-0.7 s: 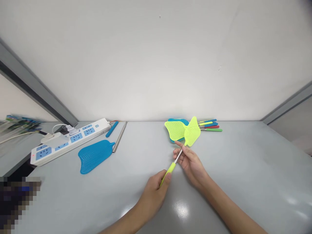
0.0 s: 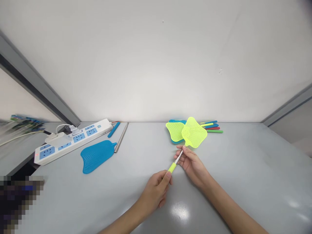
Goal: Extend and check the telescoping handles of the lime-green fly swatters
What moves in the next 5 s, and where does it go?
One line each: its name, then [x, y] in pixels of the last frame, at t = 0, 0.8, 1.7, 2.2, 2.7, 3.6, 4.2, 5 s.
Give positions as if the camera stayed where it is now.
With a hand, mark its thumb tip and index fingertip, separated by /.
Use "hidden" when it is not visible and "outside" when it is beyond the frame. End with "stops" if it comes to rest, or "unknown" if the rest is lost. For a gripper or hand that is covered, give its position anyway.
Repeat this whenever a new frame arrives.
lime-green telescoping fly swatter: [183, 150] [179, 155] [177, 155] [171, 153] [157, 147] [136, 149] [142, 153] [151, 155]
left hand: [170, 172]/[171, 185] [177, 186]/[178, 187] [179, 188]/[174, 188] [179, 187]/[174, 185] [176, 182]/[176, 169] [141, 151]/[152, 152] [128, 150]/[143, 150] [146, 155]/[151, 156]
right hand: [185, 147]/[179, 147] [180, 152]/[175, 151] [175, 160]/[173, 159] [177, 154]/[167, 158] [174, 157]/[164, 164] [172, 160]/[168, 168] [179, 151]/[174, 155] [188, 147]/[185, 155]

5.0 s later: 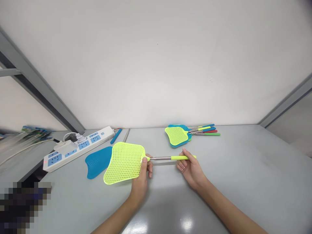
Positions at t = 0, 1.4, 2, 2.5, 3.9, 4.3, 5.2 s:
lime-green telescoping fly swatter: [151, 159] [162, 163] stops
left hand: [147, 158]/[151, 159] [158, 162]/[163, 177] [159, 163]/[164, 175] [158, 162]/[163, 176] [158, 160]/[162, 175] [159, 161]/[163, 174] [161, 163]/[162, 176]
right hand: [185, 149]/[184, 158] [173, 161]/[166, 161] [171, 163]/[169, 165] [171, 162]/[169, 164] [172, 161]/[166, 161] stops

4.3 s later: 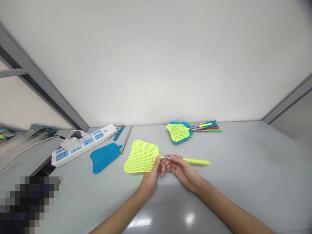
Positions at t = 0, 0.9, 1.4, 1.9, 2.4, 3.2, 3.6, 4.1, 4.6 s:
left hand: [160, 156]/[164, 169] [162, 158]/[164, 170] [160, 158]/[166, 164] [159, 157]/[167, 163] [158, 157]/[165, 164] [158, 157]/[166, 162] [158, 157]/[166, 163] [157, 157]/[165, 163] [157, 155]/[163, 161]

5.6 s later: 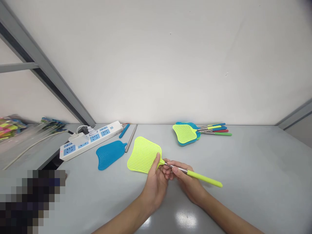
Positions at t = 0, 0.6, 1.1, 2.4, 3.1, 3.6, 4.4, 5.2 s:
lime-green telescoping fly swatter: [167, 164] [166, 167] [168, 165] [168, 161] [173, 157] [178, 154] [177, 160] [176, 167]
left hand: [159, 156]/[167, 164] [158, 154]/[168, 166] [164, 158]/[171, 164] [165, 159]/[173, 164] [173, 163]/[175, 162] [187, 183]/[188, 193] [171, 165]/[174, 154] [171, 169]/[172, 176]
right hand: [173, 169]/[168, 164] [172, 174]/[165, 170] [174, 168]/[168, 163] [178, 163]/[170, 159] [180, 159]/[174, 154] [184, 155]/[180, 152] [183, 154]/[179, 160] [176, 163]/[179, 170]

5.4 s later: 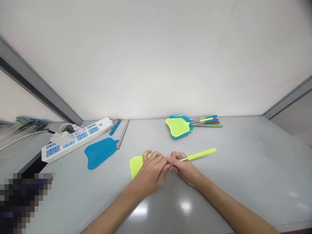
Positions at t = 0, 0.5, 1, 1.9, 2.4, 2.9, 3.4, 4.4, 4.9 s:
left hand: [165, 165]/[167, 170] [169, 165]/[169, 171] [171, 166]/[172, 171] [167, 165]/[167, 172] [166, 165]/[160, 174] [164, 166]/[160, 172] [161, 169]/[158, 177] [162, 164]/[165, 171] [160, 161]/[162, 171]
right hand: [168, 157]/[176, 165] [170, 159]/[179, 162] [169, 157]/[180, 162] [169, 160]/[178, 171] [171, 158]/[180, 170] [171, 158]/[181, 170] [167, 163]/[175, 173] [166, 160]/[170, 171] [169, 158]/[177, 168]

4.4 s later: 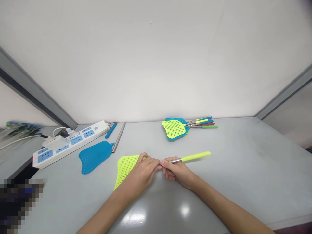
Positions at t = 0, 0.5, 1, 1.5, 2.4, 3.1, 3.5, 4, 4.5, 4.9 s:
lime-green telescoping fly swatter: [163, 164] [162, 163] [160, 160] [161, 153] [153, 164] [151, 161] stops
left hand: [158, 167]/[161, 174] [155, 164]/[158, 173] [152, 161]/[153, 169] [168, 174]/[177, 169] [159, 158]/[160, 174] [157, 154]/[152, 173] [155, 152]/[149, 171] [153, 152]/[149, 170] [151, 151]/[151, 168] [144, 150]/[150, 167]
right hand: [162, 162]/[166, 173] [164, 160]/[172, 170] [167, 156]/[174, 166] [172, 148]/[173, 159] [164, 159]/[168, 171] [168, 155]/[174, 165] [171, 152]/[178, 162] stops

